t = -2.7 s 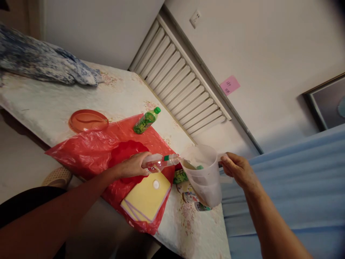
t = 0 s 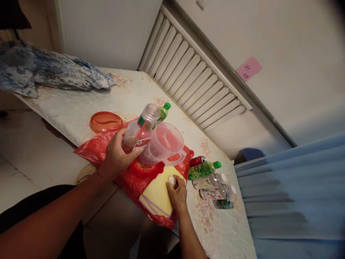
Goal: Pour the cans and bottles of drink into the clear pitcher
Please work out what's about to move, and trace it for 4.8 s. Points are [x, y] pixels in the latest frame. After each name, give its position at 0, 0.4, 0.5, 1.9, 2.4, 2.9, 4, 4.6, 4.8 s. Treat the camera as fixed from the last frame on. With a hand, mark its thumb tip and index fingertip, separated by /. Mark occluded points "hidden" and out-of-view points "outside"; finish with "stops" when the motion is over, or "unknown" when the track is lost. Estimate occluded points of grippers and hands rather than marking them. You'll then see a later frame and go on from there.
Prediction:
clear bottle with red, white and green label: [140, 129] [177, 179] [182, 183] [196, 177] [195, 177] [194, 178] [218, 192] [234, 206] [231, 205]
white bottle cap: [171, 181] hidden hidden [215, 174] [213, 173] [207, 175] [241, 197] [253, 211] [249, 208]
left hand: [142, 147]/[131, 131] [160, 193]/[160, 168] [164, 197]/[165, 172] [178, 188]/[181, 172] [178, 188]/[181, 172] [179, 189]/[181, 172] [182, 194]/[185, 176] [182, 191]/[185, 182] [182, 191]/[185, 183]
right hand: [169, 183]/[173, 176] [171, 182]/[172, 180] [172, 182]/[173, 181] [210, 179]/[209, 169] [207, 178]/[204, 169] [199, 189]/[202, 172] [201, 199]/[212, 191] [223, 208]/[231, 207] [221, 206]/[229, 206]

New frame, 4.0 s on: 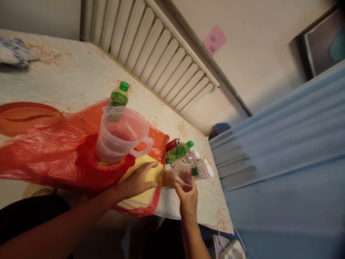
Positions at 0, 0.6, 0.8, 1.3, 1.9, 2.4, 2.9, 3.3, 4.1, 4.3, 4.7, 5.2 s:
clear bottle with red, white and green label: [183, 176] [205, 179] [203, 178] [203, 179] [203, 176] [203, 175] [203, 175] [198, 179] stops
white bottle cap: [209, 171] [221, 177] [218, 175] [218, 175] [219, 172] [219, 170] [219, 171] stops
green tea bottle: [118, 101] [118, 101] [118, 101] [118, 101] [118, 101] [118, 101] [118, 101] [118, 101] [118, 101] [114, 106] [147, 110] [168, 159]
green bottle cap: [124, 86] [124, 86] [124, 86] [124, 86] [124, 86] [124, 86] [124, 86] [124, 86] [124, 86] [122, 91] [162, 102] [189, 149]
left hand: [156, 183]/[158, 164] [156, 181]/[159, 170] [156, 180]/[159, 171] [155, 181]/[159, 171] [155, 182]/[159, 172] [155, 181]/[158, 172] [155, 181]/[158, 172] [153, 182]/[156, 172] [146, 186]/[150, 177] [145, 188]/[149, 178] [147, 186]/[151, 177] [151, 181]/[149, 155]
right hand: [176, 182]/[186, 171] [198, 182]/[205, 179] [196, 180]/[203, 178] [190, 187]/[192, 185] [190, 184]/[192, 184] [191, 182]/[192, 184] [190, 182]/[192, 183] [191, 189]/[192, 189] [128, 94]/[125, 76] [122, 95]/[115, 87] [159, 105]/[155, 102] [187, 151]/[180, 148]

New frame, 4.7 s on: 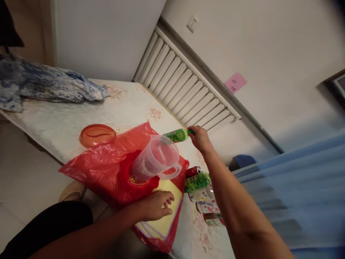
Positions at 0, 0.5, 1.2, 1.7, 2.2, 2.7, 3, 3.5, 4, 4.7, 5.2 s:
clear plastic pitcher: [155, 158] [155, 158] [155, 158] [155, 158] [155, 158] [155, 159] [166, 153] [199, 152] [205, 165] [207, 168] [206, 165]
green tea bottle: [177, 136] [193, 187] [181, 199] [179, 207] [178, 210] [177, 210] [176, 205] [166, 168] [160, 162] stops
green bottle cap: [191, 132] [217, 182] [201, 193] [182, 193] [170, 193] stops
left hand: [170, 212]/[174, 203] [174, 208]/[174, 179] [172, 213]/[176, 198] [167, 224]/[175, 198] [167, 233]/[178, 201] [166, 240]/[178, 207] [162, 237]/[176, 202] [159, 188]/[166, 163] [153, 176]/[159, 160] [152, 177]/[158, 162] [152, 177]/[158, 163]
right hand: [189, 134]/[186, 131] [215, 182]/[208, 178] [204, 194]/[195, 191] [184, 188]/[180, 188] [179, 180]/[179, 175] [181, 169]/[174, 176] [194, 155]/[189, 165] [229, 152]/[229, 163] [235, 154]/[239, 169] [225, 153]/[232, 163] [220, 149]/[229, 159]

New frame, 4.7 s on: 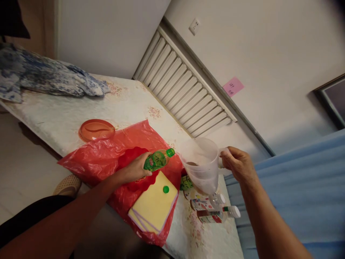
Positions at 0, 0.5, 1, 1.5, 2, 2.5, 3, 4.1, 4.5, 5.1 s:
right hand: [220, 152]/[226, 161] [215, 148]/[223, 157] [213, 146]/[227, 155] stops

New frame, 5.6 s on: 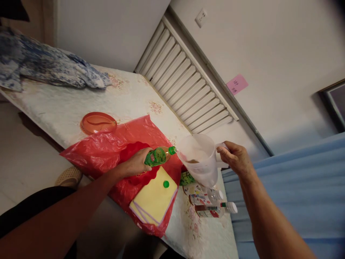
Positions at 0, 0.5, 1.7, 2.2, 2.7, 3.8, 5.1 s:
clear plastic pitcher: [201, 160] [192, 159] [157, 149] stops
green tea bottle: [158, 156] [157, 151] [126, 132] [139, 176] [165, 208] [180, 220] [229, 234]
green bottle cap: [166, 184] [166, 184] [166, 184] [170, 186] [203, 208] [229, 235] [250, 233]
left hand: [148, 168]/[156, 156] [149, 162]/[155, 148] [133, 144]/[123, 131] [145, 192]/[136, 172] [167, 227]/[161, 197] [181, 242]/[178, 209] [169, 191]/[168, 183]
right hand: [216, 147]/[225, 156] [221, 148]/[221, 161] [179, 163]/[177, 162] [166, 187]/[167, 183] [196, 208]/[195, 198] [216, 227]/[215, 217] [227, 238]/[229, 231]

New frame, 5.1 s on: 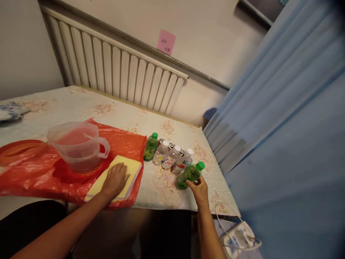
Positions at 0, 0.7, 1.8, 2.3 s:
green tea bottle: [189, 176] [191, 170] stops
right hand: [187, 180]/[191, 174] [189, 172]/[192, 168] [186, 179]/[190, 173] [187, 181]/[191, 176]

